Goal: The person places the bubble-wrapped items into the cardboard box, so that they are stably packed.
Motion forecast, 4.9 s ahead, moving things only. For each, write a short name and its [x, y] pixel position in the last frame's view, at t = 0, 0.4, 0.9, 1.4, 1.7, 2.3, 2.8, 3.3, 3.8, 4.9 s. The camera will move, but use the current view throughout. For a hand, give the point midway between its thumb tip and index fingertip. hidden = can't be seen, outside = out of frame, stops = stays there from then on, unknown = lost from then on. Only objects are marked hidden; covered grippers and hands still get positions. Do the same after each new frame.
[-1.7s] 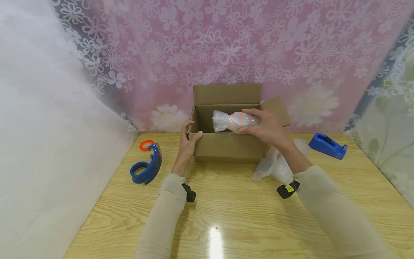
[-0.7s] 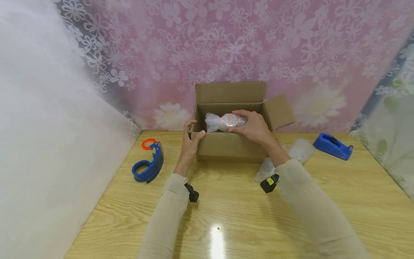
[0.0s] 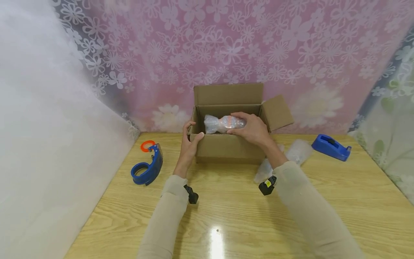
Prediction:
bubble-wrapped bottle with orange label: [224, 124] [225, 124] [226, 128] [225, 132] stops
long bubble-wrapped rectangular pack: [294, 157] [294, 157] [294, 157] [294, 157] [294, 157] [294, 157] [294, 157] [294, 157] [294, 157] [292, 166]
right hand: [233, 123] [233, 122] [232, 124] [233, 121] [234, 120] [244, 120] [271, 113] [300, 110] [301, 126] [295, 155]

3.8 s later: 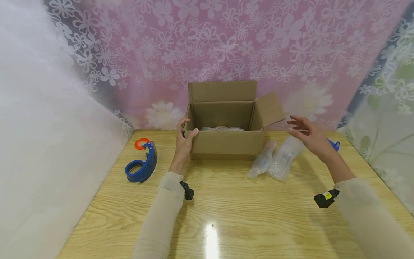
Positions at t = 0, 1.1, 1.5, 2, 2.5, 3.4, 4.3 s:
long bubble-wrapped rectangular pack: [285, 158] [284, 161] [289, 163] [297, 163] [302, 162] [303, 162] [313, 150]
right hand: [293, 123] [287, 151] [295, 153] [307, 154] [313, 160] [314, 162] [326, 150]

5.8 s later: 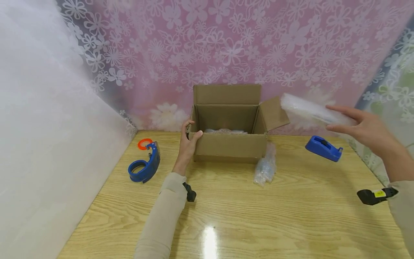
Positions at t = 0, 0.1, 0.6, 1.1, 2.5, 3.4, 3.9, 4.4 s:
long bubble-wrapped rectangular pack: [317, 113] [311, 113] [286, 110] [262, 114] [231, 125] [222, 123] stops
right hand: [330, 115] [325, 114] [300, 112] [275, 113] [244, 124] [235, 123] stops

